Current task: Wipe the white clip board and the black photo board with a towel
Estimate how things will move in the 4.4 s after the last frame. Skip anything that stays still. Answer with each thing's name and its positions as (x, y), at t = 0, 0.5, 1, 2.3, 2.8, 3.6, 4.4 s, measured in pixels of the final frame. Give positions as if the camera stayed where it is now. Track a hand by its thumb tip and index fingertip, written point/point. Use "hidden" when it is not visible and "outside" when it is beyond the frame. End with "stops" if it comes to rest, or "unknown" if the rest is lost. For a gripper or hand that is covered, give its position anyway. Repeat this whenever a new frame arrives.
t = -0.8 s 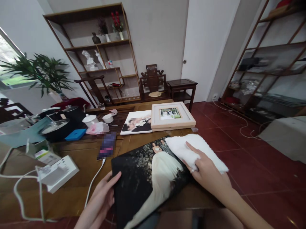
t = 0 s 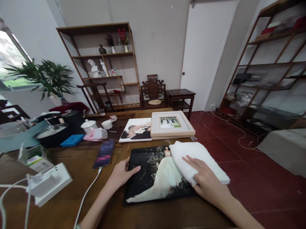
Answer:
white folded towel: (197, 162) (198, 164) (190, 155) (191, 161) (188, 171) (197, 191) (192, 193)
left hand: (140, 167)/(139, 160) (141, 169)/(139, 158) (141, 172)/(140, 163) (140, 187)/(140, 172) (139, 187)/(140, 172) (136, 184)/(140, 170) (135, 184)/(140, 171)
right hand: (199, 182)/(195, 187) (192, 181)/(190, 183) (195, 169)/(188, 170) (181, 174)/(181, 172) (178, 187)/(179, 185) (187, 212)/(188, 213) (181, 220)/(181, 220)

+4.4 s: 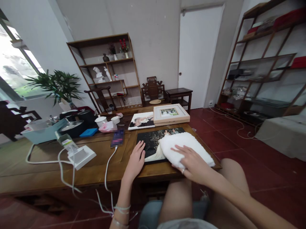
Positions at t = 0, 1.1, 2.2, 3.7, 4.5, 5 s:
white folded towel: (185, 150) (184, 138) (181, 131) (180, 141) (169, 144) (166, 151)
right hand: (178, 166)/(179, 168) (173, 147)/(174, 145) (173, 138)/(177, 140) (171, 155)/(176, 155) (157, 157)/(160, 156) (153, 166)/(153, 165)

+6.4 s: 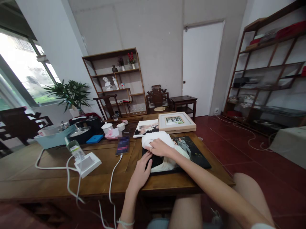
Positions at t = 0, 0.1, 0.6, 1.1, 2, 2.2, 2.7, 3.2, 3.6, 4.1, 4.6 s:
white folded towel: (158, 141) (159, 141) (185, 143) (191, 144) (185, 139) (188, 140) (195, 156) (189, 140) (189, 157) (183, 150) (175, 144)
right hand: (147, 146)/(151, 148) (148, 147)/(152, 148) (178, 150)/(182, 155) (184, 151)/(188, 155) (178, 146)/(181, 148) (181, 147)/(183, 149) (194, 171)/(194, 171) (181, 148)/(185, 150) (185, 172)/(189, 174) (176, 161)/(175, 161) (164, 153)/(168, 152)

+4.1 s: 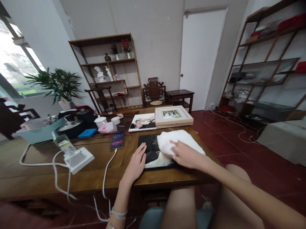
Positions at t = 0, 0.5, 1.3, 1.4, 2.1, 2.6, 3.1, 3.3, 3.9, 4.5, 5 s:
white folded towel: (179, 144) (172, 139) (169, 145) (166, 139) (180, 150) (165, 151) (193, 145) (180, 137) (162, 135) (188, 148) (186, 137)
left hand: (145, 154)/(148, 145) (145, 154)/(148, 145) (146, 154)/(149, 145) (145, 154)/(149, 145) (146, 153)/(148, 145) (143, 150)/(142, 139) (148, 152)/(148, 145) stops
right hand: (172, 156)/(171, 156) (160, 148)/(164, 146) (157, 157)/(158, 156) (154, 148)/(155, 147) (172, 162)/(171, 162) (159, 170)/(157, 169) (183, 150)/(185, 154) (165, 138)/(168, 141) (152, 138)/(156, 140) (178, 159)/(179, 162) (177, 143)/(179, 146)

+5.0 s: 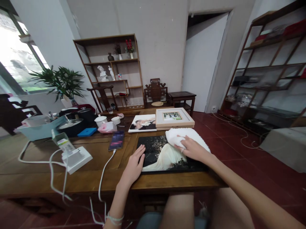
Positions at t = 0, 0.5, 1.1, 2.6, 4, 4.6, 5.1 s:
white folded towel: (186, 141) (192, 166) (184, 139) (190, 163) (180, 137) (177, 156) (175, 140)
right hand: (177, 147)/(180, 150) (183, 180)/(185, 184) (176, 144)/(181, 148) (190, 178)/(193, 181) (173, 141)/(178, 146) (170, 171)/(176, 177) (167, 146)/(174, 150)

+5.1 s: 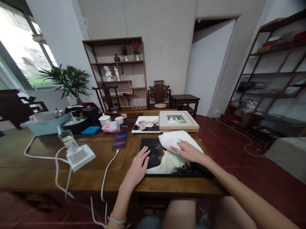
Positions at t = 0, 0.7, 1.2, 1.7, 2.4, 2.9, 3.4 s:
white folded towel: (180, 143) (179, 167) (178, 139) (177, 166) (171, 157) (188, 147) (172, 166)
right hand: (171, 149)/(177, 153) (173, 190)/(172, 193) (170, 144)/(173, 147) (173, 187)/(172, 189) (162, 174)/(161, 173) (176, 153)/(176, 154) (169, 190)/(168, 192)

